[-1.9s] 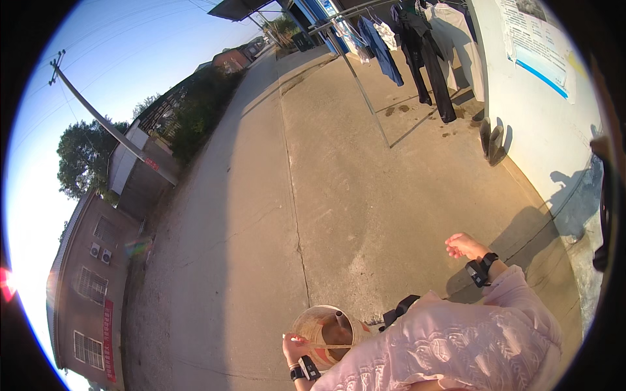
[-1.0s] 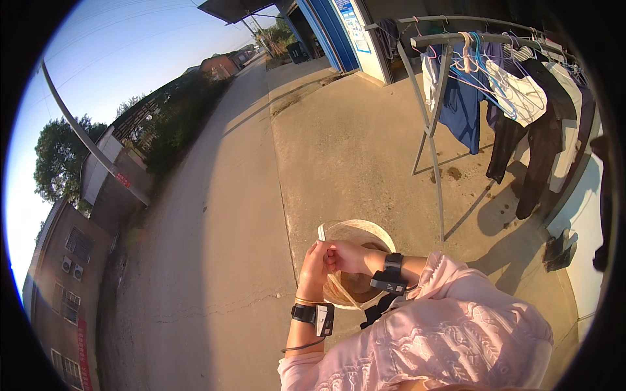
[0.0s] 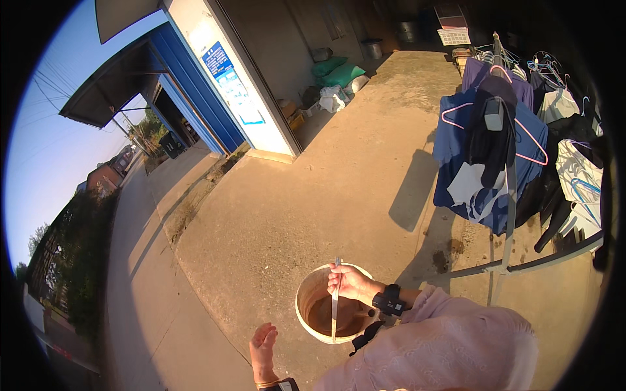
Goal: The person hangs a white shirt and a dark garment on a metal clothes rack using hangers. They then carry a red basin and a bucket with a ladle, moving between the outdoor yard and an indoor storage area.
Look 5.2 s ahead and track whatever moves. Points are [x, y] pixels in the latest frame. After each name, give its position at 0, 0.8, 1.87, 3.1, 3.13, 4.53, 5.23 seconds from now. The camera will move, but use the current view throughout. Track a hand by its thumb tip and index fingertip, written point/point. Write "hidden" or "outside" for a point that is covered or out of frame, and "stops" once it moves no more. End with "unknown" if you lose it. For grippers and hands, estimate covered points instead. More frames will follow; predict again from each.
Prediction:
white plastic bucket with ladle: [335, 304] [373, 168] [387, 105] [397, 51] [398, 50] [410, 30] [420, 32]
left hand: [274, 334]/[271, 327] [267, 177]/[265, 176] [337, 90]/[336, 91] [370, 57]/[370, 58] [370, 58]/[370, 59] [389, 42]/[389, 43] [398, 37]/[397, 37]
right hand: [335, 269]/[336, 269] [384, 160]/[384, 161] [402, 97]/[400, 97] [406, 44]/[406, 45] [407, 44]/[406, 45] [415, 25]/[415, 26] [426, 28]/[425, 28]

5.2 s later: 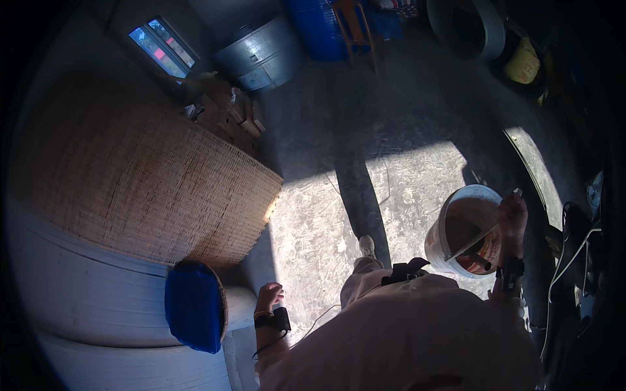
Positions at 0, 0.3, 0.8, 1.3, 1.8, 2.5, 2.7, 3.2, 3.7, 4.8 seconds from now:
white plastic bucket with ladle: [466, 233] [445, 135] [431, 67] [414, 31] [400, 18] [379, 10] [365, 9] [328, 13] [309, 18] [305, 35]
brown wooden chair: [355, 31] [355, 31] [355, 31] [355, 31] [360, 30] [344, 31] [329, 33] [301, 39] [298, 86] [298, 86]
left hand: [282, 285]/[281, 286] [289, 164]/[289, 167] [346, 36]/[346, 38] [332, 11]/[333, 16] [333, 9]/[336, 14] [314, 13]/[322, 15] [299, 16]/[306, 18] [275, 24]/[277, 25] [290, 18]/[284, 15] [321, 30]/[318, 30]
right hand: [516, 194]/[518, 206] [496, 117]/[496, 123] [459, 56]/[460, 60] [437, 24]/[438, 26] [419, 13]/[419, 13] [392, 3]/[394, 4] [377, 2]/[379, 3] [336, 3]/[338, 3] [306, 7]/[307, 8] [341, 24]/[342, 26]

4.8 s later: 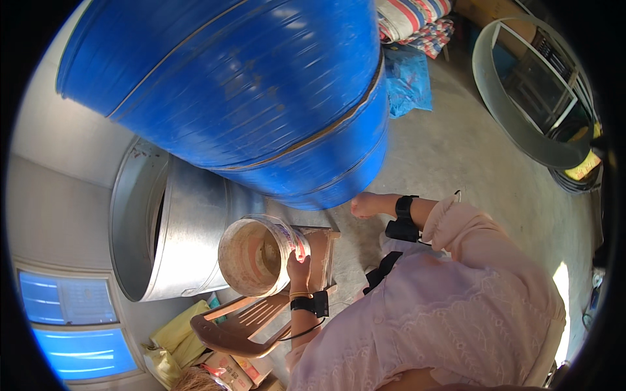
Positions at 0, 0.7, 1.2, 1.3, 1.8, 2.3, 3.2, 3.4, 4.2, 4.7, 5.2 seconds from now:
left hand: [307, 256]/[295, 250] [300, 267]/[286, 269] [306, 260]/[287, 267] [305, 250]/[291, 255] [354, 284]/[342, 285] [443, 372]/[444, 371] [460, 380]/[459, 377] [469, 375]/[468, 374] outside outside unknown
right hand: [354, 214]/[357, 216] [410, 164]/[411, 166] [432, 156]/[436, 158] [431, 156]/[433, 158] [373, 184]/[374, 185] [343, 333]/[343, 332] outside outside outside outside unknown

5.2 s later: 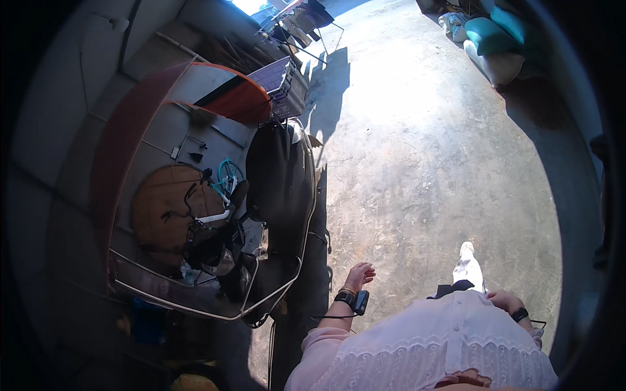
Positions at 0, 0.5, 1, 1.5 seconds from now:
left hand: [370, 267]/[370, 268] [368, 206]/[371, 209] [348, 95]/[349, 97] [345, 102]/[347, 103]
right hand: [487, 302]/[487, 303] [469, 159]/[467, 164] [422, 62]/[422, 63] [367, 44]/[367, 46]

